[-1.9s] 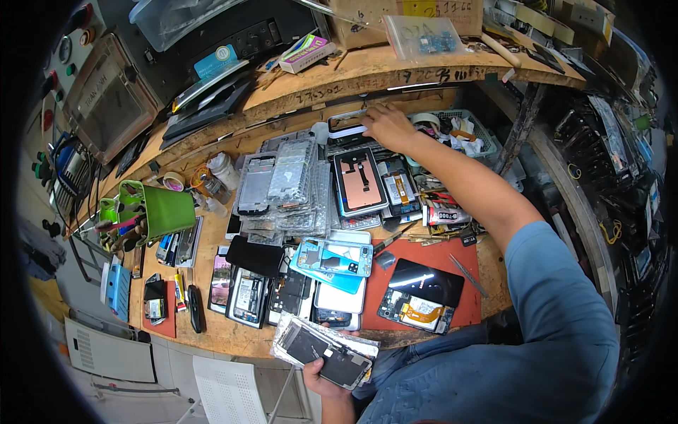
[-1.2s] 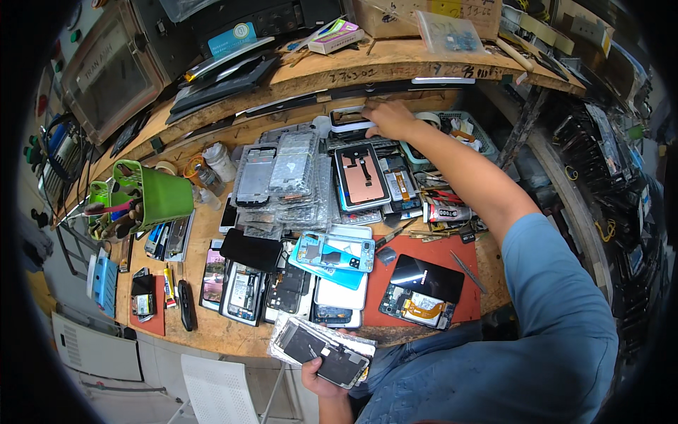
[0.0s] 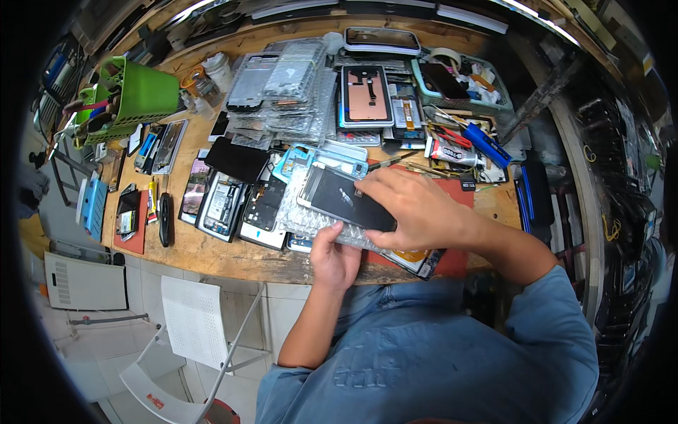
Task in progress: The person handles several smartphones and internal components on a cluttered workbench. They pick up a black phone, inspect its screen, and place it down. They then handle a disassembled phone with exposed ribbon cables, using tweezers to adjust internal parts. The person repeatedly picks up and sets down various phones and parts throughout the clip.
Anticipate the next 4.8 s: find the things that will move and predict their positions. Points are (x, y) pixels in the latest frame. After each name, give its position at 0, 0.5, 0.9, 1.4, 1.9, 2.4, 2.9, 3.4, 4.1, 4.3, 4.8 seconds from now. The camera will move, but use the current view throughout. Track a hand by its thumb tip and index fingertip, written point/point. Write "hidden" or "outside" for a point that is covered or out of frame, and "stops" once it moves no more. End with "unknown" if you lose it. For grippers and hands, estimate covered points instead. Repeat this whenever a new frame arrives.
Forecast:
bubble-wrapped bundle of phone screens: (339, 204) (343, 212) (353, 202) (388, 102) (376, 43) (380, 42) (372, 34) (369, 37) (373, 33) (366, 32) (366, 30)
left hand: (338, 220)/(339, 196) (341, 243)/(344, 205) (300, 221)/(334, 190) (385, 136)/(382, 124) (367, 64)/(365, 70) (355, 52)/(352, 57) (344, 53)/(341, 49) (345, 52)/(347, 58) (337, 44)/(343, 46) (342, 60)/(340, 54) (343, 46)/(343, 47)
right hand: (371, 234)/(363, 184) (378, 243)/(368, 195) (384, 227)/(374, 182) (412, 130)/(408, 92) (388, 64)/(387, 39) (395, 59)/(388, 35) (397, 54)/(392, 31) (395, 46)/(393, 37) (395, 56)/(390, 32) (395, 50)/(387, 28) (394, 45)/(390, 30)

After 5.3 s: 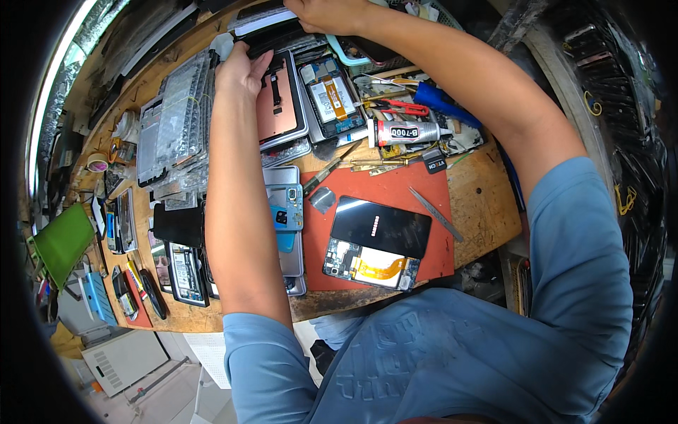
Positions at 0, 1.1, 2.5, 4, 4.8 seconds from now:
bubble-wrapped bundle of phone screens: (263, 13) hidden hidden outside outside
white-edged phone: (266, 22) hidden hidden (359, 19) (330, 18)
black screen with pink backing: hidden (291, 299) (306, 279) (417, 196) (417, 196)
left hand: (244, 43)/(249, 47) (265, 332)/(264, 314) (296, 290)/(292, 272) (265, 49)/(263, 36) (269, 118)/(283, 86)
right hand: (299, 14)/outside (299, 14)/outside (288, 20)/(287, 1) (390, 31)/outside (370, 21)/outside

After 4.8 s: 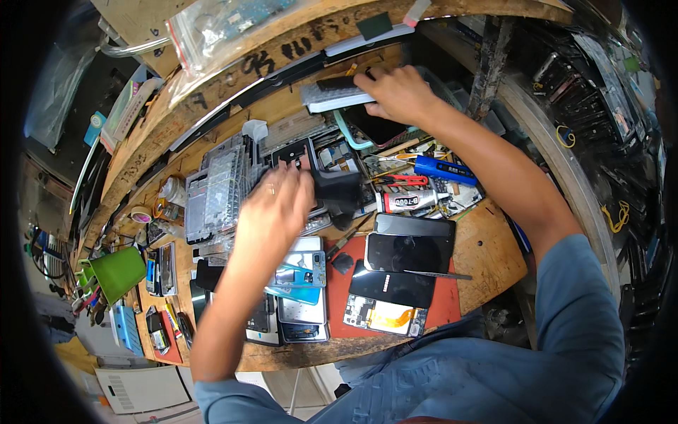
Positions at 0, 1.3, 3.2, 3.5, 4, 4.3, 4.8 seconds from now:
bubble-wrapped bundle of phone screens: (337, 89) (282, 124) (282, 124) (282, 124) hidden hidden hidden
white-edged phone: (339, 104) (290, 131) stops
phone screens with orange ribbon cable: (328, 191) (313, 269) (327, 269) (330, 237) (283, 114) stops
left hand: (295, 199)/(304, 173) (315, 281)/(314, 257) (299, 292)/(337, 251) (308, 302)/(310, 254) (300, 349)/(298, 343) (303, 350)/(302, 346) (321, 344)/(320, 336)
right hand: (372, 104)/(365, 81) (347, 295)/(336, 247) (351, 307)/(343, 266) (359, 268)/(341, 226) (304, 124)/(288, 99) (297, 120)/(286, 98) (426, 266)/(417, 232)

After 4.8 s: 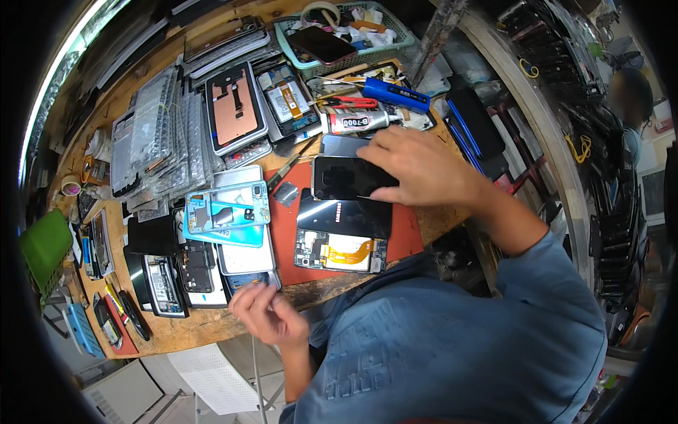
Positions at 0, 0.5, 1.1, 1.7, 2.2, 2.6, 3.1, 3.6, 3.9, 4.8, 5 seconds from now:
black screen with pink backing: (355, 178) (384, 161) (402, 117) (423, 100) (418, 108) (340, 136) (214, 120) (233, 106) stops
screen with silver backing: hidden (350, 186) (367, 180) (282, 131) (323, 139) (308, 153) hidden hidden hidden hidden hidden
screen with blue backing: hidden hidden (387, 166) (387, 166) (387, 166) (387, 166) (387, 166) (368, 174) (384, 144) (409, 130) (388, 134)
screen with marked white backing: (347, 146) (347, 146) (347, 146) (347, 146) (347, 146) (347, 146) (347, 146) (347, 146) (347, 146) (268, 154) (286, 169)
left hand: (274, 296)/(271, 285) (294, 264)/(291, 254) (341, 198)/(322, 162) (277, 172)/(273, 156) (336, 171)/(314, 135) (311, 163)/(313, 146) (210, 120)/(205, 112) (210, 99)/(215, 89) (279, 125)/(282, 109) (235, 179)/(273, 136) (259, 187)/(289, 146)
right hand: (380, 192)/(368, 155) (398, 186)/(392, 150) (413, 134)/(399, 127) (437, 104)/(402, 105) (449, 121)/(382, 103) (353, 173)/(354, 127) (404, 145)/(406, 119) (391, 188)/(374, 150) (403, 162)/(392, 137) (421, 125)/(396, 121) (394, 131)/(374, 122)

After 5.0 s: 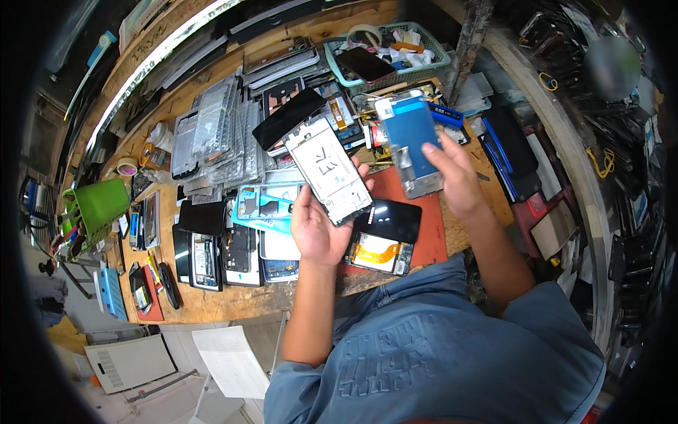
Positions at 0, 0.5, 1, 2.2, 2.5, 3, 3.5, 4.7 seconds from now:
screen with blue backing: (411, 144) (344, 163) (322, 157) (273, 52) stops
screen with marked white backing: (327, 171) (321, 174) (309, 167) (272, 62) hidden hidden hidden hidden
metal tweezers: (463, 167) (463, 167) (463, 167) (463, 167) (463, 167) (455, 167) (422, 170) hidden
black smartphone in case: (364, 64) (364, 64) (364, 64) (364, 64) (364, 64) hidden hidden (339, 91)
left hand: (304, 184)/(333, 152) (317, 183)/(340, 158) (303, 175)/(330, 142) (299, 289)/(296, 286) (294, 290)/(292, 284) (376, 335)/(367, 333) (366, 314)/(370, 297) (330, 124)/(339, 114)
right hand: (424, 144)/(408, 135) (366, 162)/(366, 140) (348, 195)/(349, 147) (291, 56)/(304, 30) (365, 77)/(371, 58) (474, 193)/(477, 175) (447, 179)/(447, 168) (343, 126)/(352, 75)

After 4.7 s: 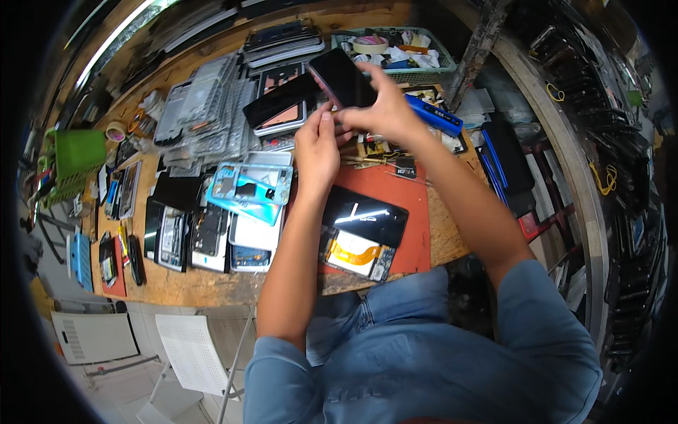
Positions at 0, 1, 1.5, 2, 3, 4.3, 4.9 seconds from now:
black smartphone in case: (342, 79) (342, 123) (344, 123) (345, 125) (338, 120) (352, 124) (346, 125)
left hand: (327, 110)/(338, 103) (315, 130)/(322, 122) (319, 128)/(324, 119) (318, 132)/(324, 124) (310, 130)/(316, 120) (323, 133)/(325, 124) (318, 134)/(320, 125)
right hand: (341, 115)/(359, 66) (361, 129)/(359, 98) (354, 131)/(358, 98) (357, 128)/(360, 102) (361, 142)/(350, 105) (369, 117)/(368, 114) (368, 124)/(365, 117)

